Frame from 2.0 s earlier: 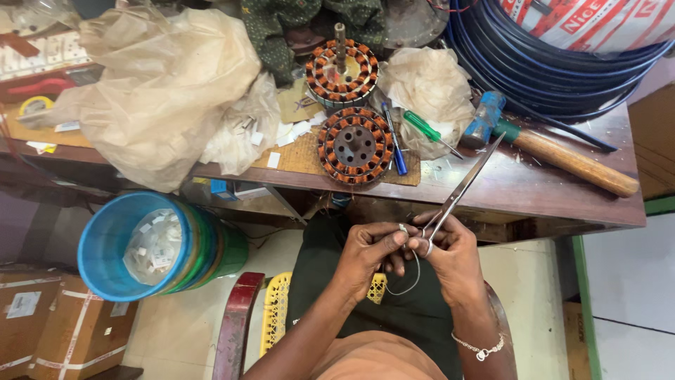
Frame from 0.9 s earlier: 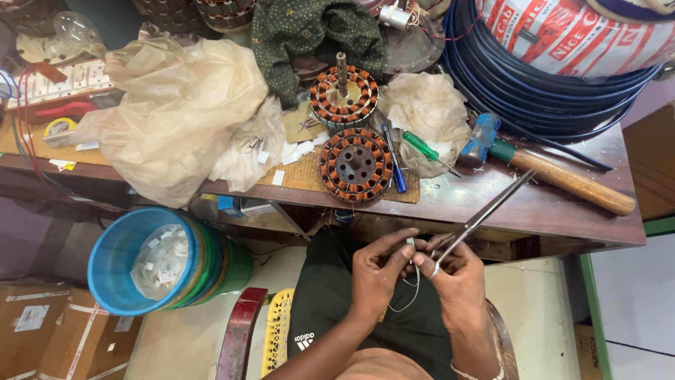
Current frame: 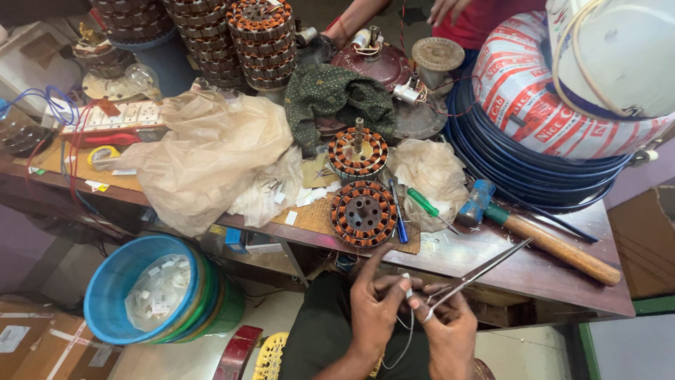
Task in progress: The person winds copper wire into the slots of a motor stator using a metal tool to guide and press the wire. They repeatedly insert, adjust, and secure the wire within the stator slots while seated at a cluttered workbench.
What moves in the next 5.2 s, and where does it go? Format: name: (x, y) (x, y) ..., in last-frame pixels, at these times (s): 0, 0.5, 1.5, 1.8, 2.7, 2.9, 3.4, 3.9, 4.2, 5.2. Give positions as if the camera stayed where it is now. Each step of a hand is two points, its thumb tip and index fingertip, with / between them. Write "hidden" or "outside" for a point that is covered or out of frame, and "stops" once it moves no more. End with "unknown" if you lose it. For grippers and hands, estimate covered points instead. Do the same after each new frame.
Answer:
metal scissors: (468, 278) (484, 284) (474, 287) (483, 362) (515, 316) (443, 219) (424, 191) (421, 189) (423, 200) (451, 205)
long white insulation sleeve: (400, 359) (402, 344) (396, 343) (394, 351) (477, 75) (524, 90) (523, 96) (527, 103) (492, 94) (492, 94)
short white sleeve pieces: hidden hidden hidden hidden hidden hidden hidden hidden (403, 187) (334, 232)
left hand: (407, 282)/(389, 247) (409, 275)/(385, 240) (401, 273)/(406, 267) (404, 295)/(414, 273) (422, 93)/(422, 103) (417, 157)/(418, 162) (417, 163)/(418, 171) (416, 171)/(416, 180) (415, 171)/(414, 179) (333, 237)/(340, 239)
right hand: (414, 302)/(427, 291) (420, 298)/(437, 287) (410, 296)/(426, 291) (426, 301)/(442, 304) (487, 364)/(478, 324) (438, 265)/(426, 247) (419, 230)/(406, 219) (431, 223)/(404, 227) (419, 237)/(410, 243) (495, 206)/(498, 204)

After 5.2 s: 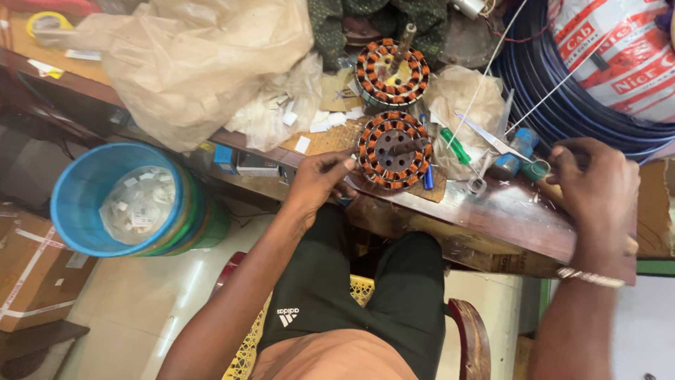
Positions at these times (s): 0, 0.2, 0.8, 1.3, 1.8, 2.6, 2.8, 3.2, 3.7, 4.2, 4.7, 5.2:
short white sleeve pieces: (352, 158) (355, 165) (367, 162) (391, 125) (389, 117) (399, 125) (397, 128) (400, 123) (397, 118) (388, 118) (384, 114) (383, 120)
copper-wound stator with dark hub: (394, 150) (394, 150) (394, 150) (394, 150) (408, 146) (397, 157) (398, 157) (396, 155) (392, 156) (398, 154) (388, 156) (387, 157)
left hand: (352, 164)/(357, 166) (354, 169)/(357, 172) (367, 167)/(367, 164) (393, 131)/(388, 122) (388, 122)/(393, 118) (402, 128)/(400, 123) (401, 133)/(399, 122) (402, 130)/(401, 121) (397, 117)/(396, 113) (391, 109)/(390, 108) (381, 102)/(378, 109) (383, 108)/(379, 113)
right hand: (554, 158)/(554, 155) (479, 208)/(477, 196) (456, 174)/(446, 171) (464, 137)/(467, 138) (458, 128)/(460, 122) (412, 131)/(459, 81) (414, 129)/(460, 84) (413, 129)/(450, 83) (407, 135)/(406, 132) (417, 137)/(413, 139) (399, 143)/(398, 146) (399, 139)/(401, 144)

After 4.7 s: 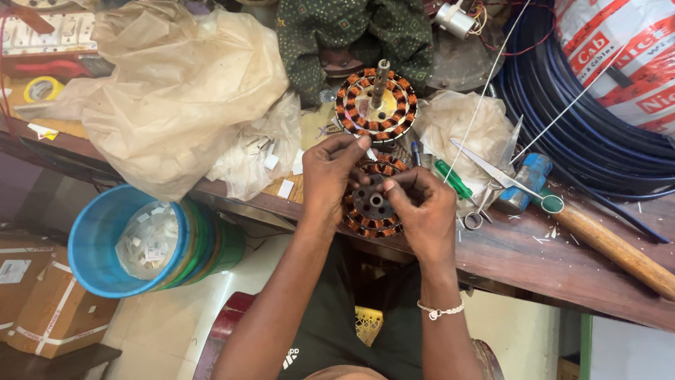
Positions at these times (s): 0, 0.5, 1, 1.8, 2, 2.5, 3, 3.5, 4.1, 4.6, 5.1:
short white sleeve pieces: (369, 152) (370, 158) (371, 158) (373, 159) (374, 158) (376, 157) (377, 160) stops
left hand: (364, 140)/(364, 145) (367, 146)/(366, 149) (366, 147)/(365, 150) (370, 148)/(368, 153) (370, 147)/(368, 152) (373, 147)/(371, 153) (373, 149)/(372, 153) stops

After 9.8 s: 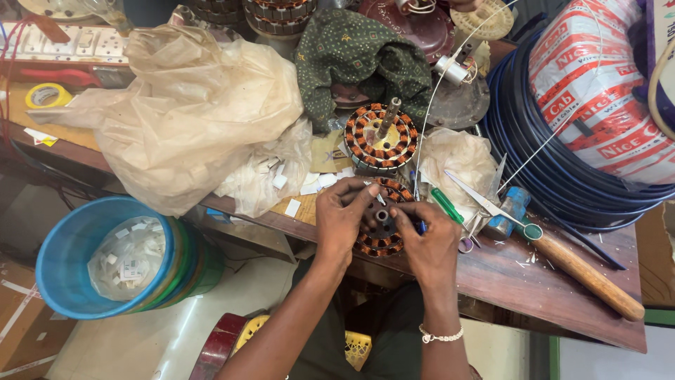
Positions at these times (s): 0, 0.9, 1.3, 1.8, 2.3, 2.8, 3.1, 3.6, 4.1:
left hand: (375, 187)/(376, 187) (373, 189)/(370, 191) (375, 190)/(372, 192) (374, 195)/(370, 195) (378, 199)/(371, 202) (379, 198)/(372, 199) (382, 203)/(384, 196) (374, 194)/(378, 191) (372, 197)/(374, 192)
right hand: (396, 212)/(399, 204) (395, 206)/(402, 203) (394, 210)/(400, 199) (395, 215)/(399, 209) (397, 210)/(400, 203) (397, 208)/(401, 200) (399, 202)/(405, 197) (388, 208)/(390, 192) (391, 206)/(395, 200)

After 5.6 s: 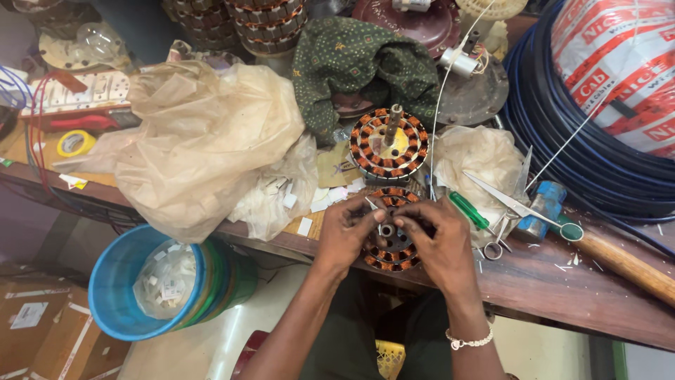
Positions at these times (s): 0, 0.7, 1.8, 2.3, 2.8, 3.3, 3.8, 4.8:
short white sleeve pieces: (376, 211) (391, 209) (397, 214) (402, 215) (431, 202) hidden hidden hidden
copper-wound stator with dark hub: (393, 230) (397, 228) (398, 229) (397, 226) (394, 234) (401, 235) (403, 241) (400, 236)
left hand: (384, 212)/(386, 210) (397, 216)/(397, 211) (389, 211)/(392, 204) (395, 211)/(395, 202) (430, 209)/(440, 197) (427, 201)/(433, 189) (430, 213)/(437, 200) (440, 219)/(453, 211)
right hand: (399, 221)/(402, 209) (413, 223)/(414, 208) (416, 231)/(416, 223) (417, 233)/(416, 215) (432, 214)/(436, 205) (430, 211)/(434, 191) (437, 227)/(439, 212) (433, 232)/(444, 217)

